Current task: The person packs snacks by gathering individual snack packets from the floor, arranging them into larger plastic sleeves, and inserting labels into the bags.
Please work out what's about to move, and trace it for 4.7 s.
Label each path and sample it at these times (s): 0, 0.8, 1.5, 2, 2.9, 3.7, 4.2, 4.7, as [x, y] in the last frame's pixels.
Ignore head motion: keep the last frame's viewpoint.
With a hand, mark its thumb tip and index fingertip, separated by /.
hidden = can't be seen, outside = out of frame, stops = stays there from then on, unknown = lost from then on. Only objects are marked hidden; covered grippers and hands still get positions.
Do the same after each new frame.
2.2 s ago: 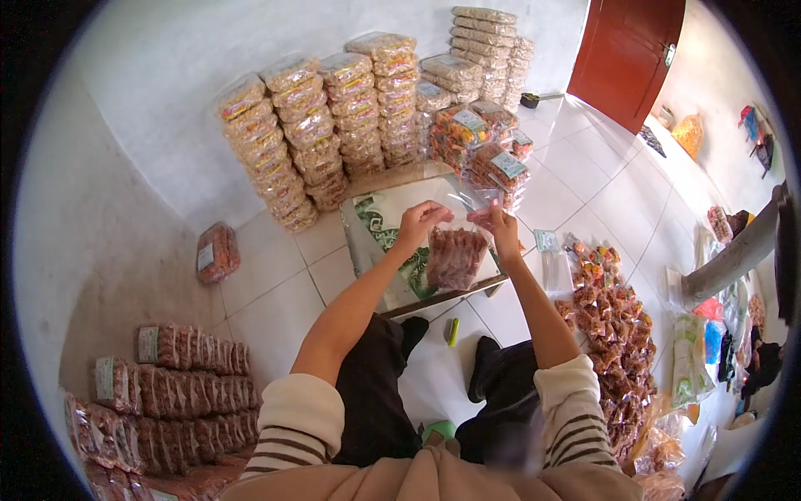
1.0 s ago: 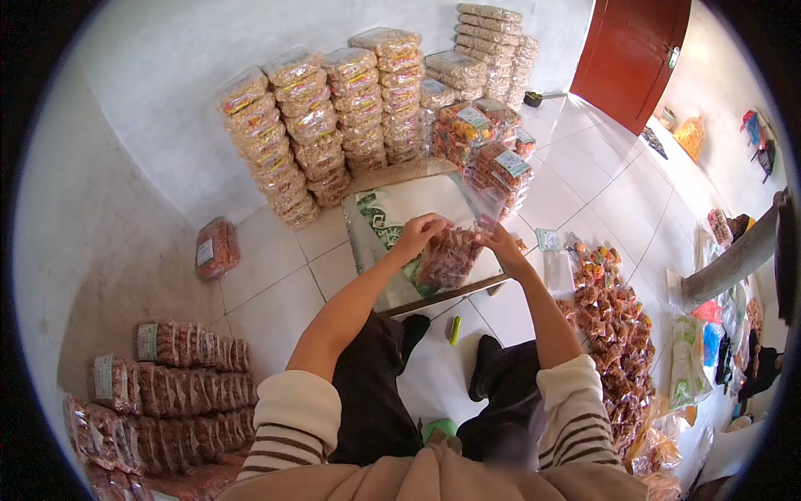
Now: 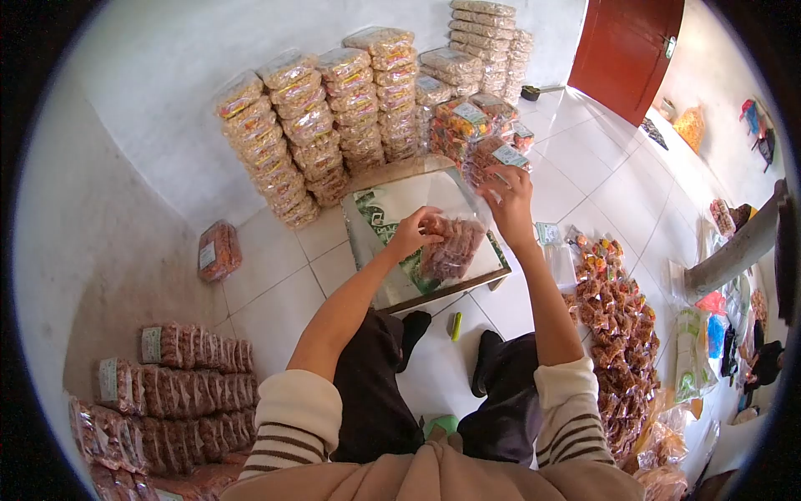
left hand: [444, 241]/[441, 212] [441, 238]/[432, 204] [439, 239]/[434, 204] [441, 241]/[438, 207] [442, 242]/[436, 204] [447, 232]/[445, 216] [462, 222]/[457, 211] [464, 202]/[459, 200]
right hand: [489, 187]/[488, 179] [482, 237]/[499, 209] [504, 173]/[505, 173] [506, 191]/[491, 192] [469, 235]/[487, 206] [477, 233]/[484, 222] [472, 221]/[474, 220] [470, 218]/[472, 219]

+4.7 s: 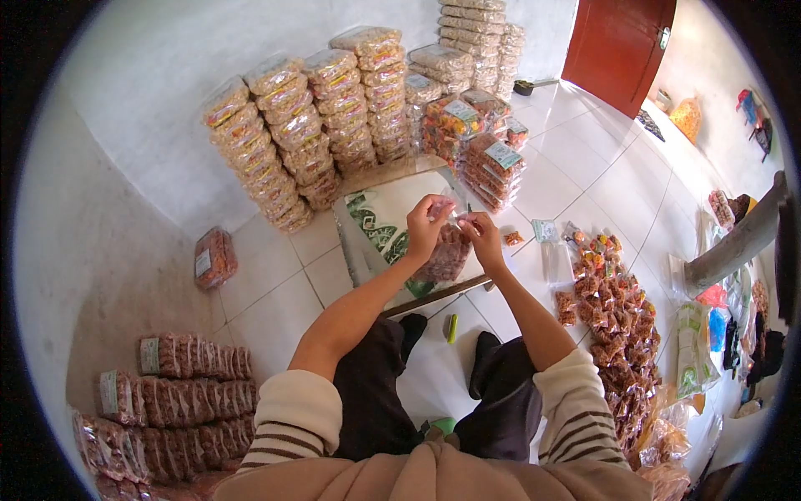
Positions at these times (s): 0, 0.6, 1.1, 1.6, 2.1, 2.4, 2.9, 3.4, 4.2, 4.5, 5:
clear plastic sleeve of brown snack packets: [448, 249] [447, 245] [450, 246] [451, 245] [450, 246] [452, 248] [454, 245] [451, 245] [448, 241] [446, 239] [453, 233]
left hand: [452, 205]/[447, 204] [440, 219]/[423, 209] [447, 233]/[433, 215] [448, 238]/[429, 217] [447, 236]/[432, 214] [446, 230]/[437, 213] [454, 225]/[450, 209] [453, 219]/[452, 215] [459, 210]/[452, 209] [455, 195]/[447, 197] [463, 195]/[449, 202]
right hand: [459, 221]/[462, 222] [464, 201]/[465, 199] [472, 197]/[468, 198] [472, 243]/[486, 225] [465, 238]/[474, 225] [468, 236]/[475, 222] [463, 226]/[471, 216] [462, 220]/[465, 213] [466, 203]/[469, 186] [460, 216]/[461, 211] [467, 191]/[467, 197]

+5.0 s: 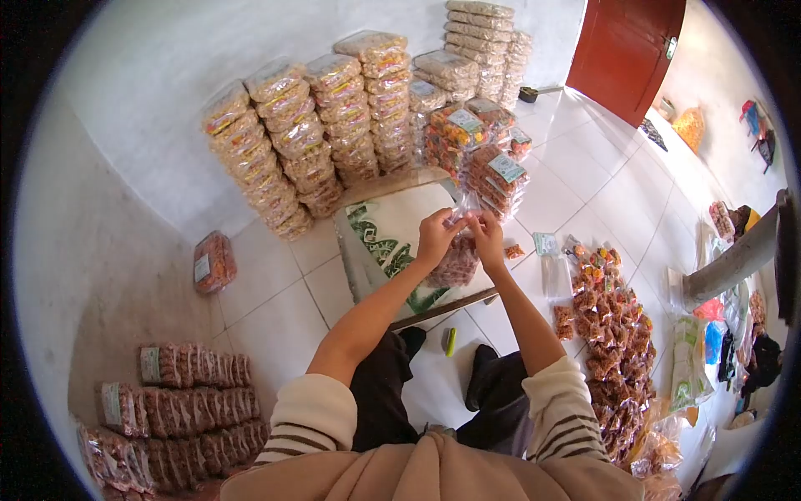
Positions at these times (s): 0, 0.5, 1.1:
left hand: [467, 218]/[453, 223] [453, 231]/[437, 217] [455, 238]/[447, 226]

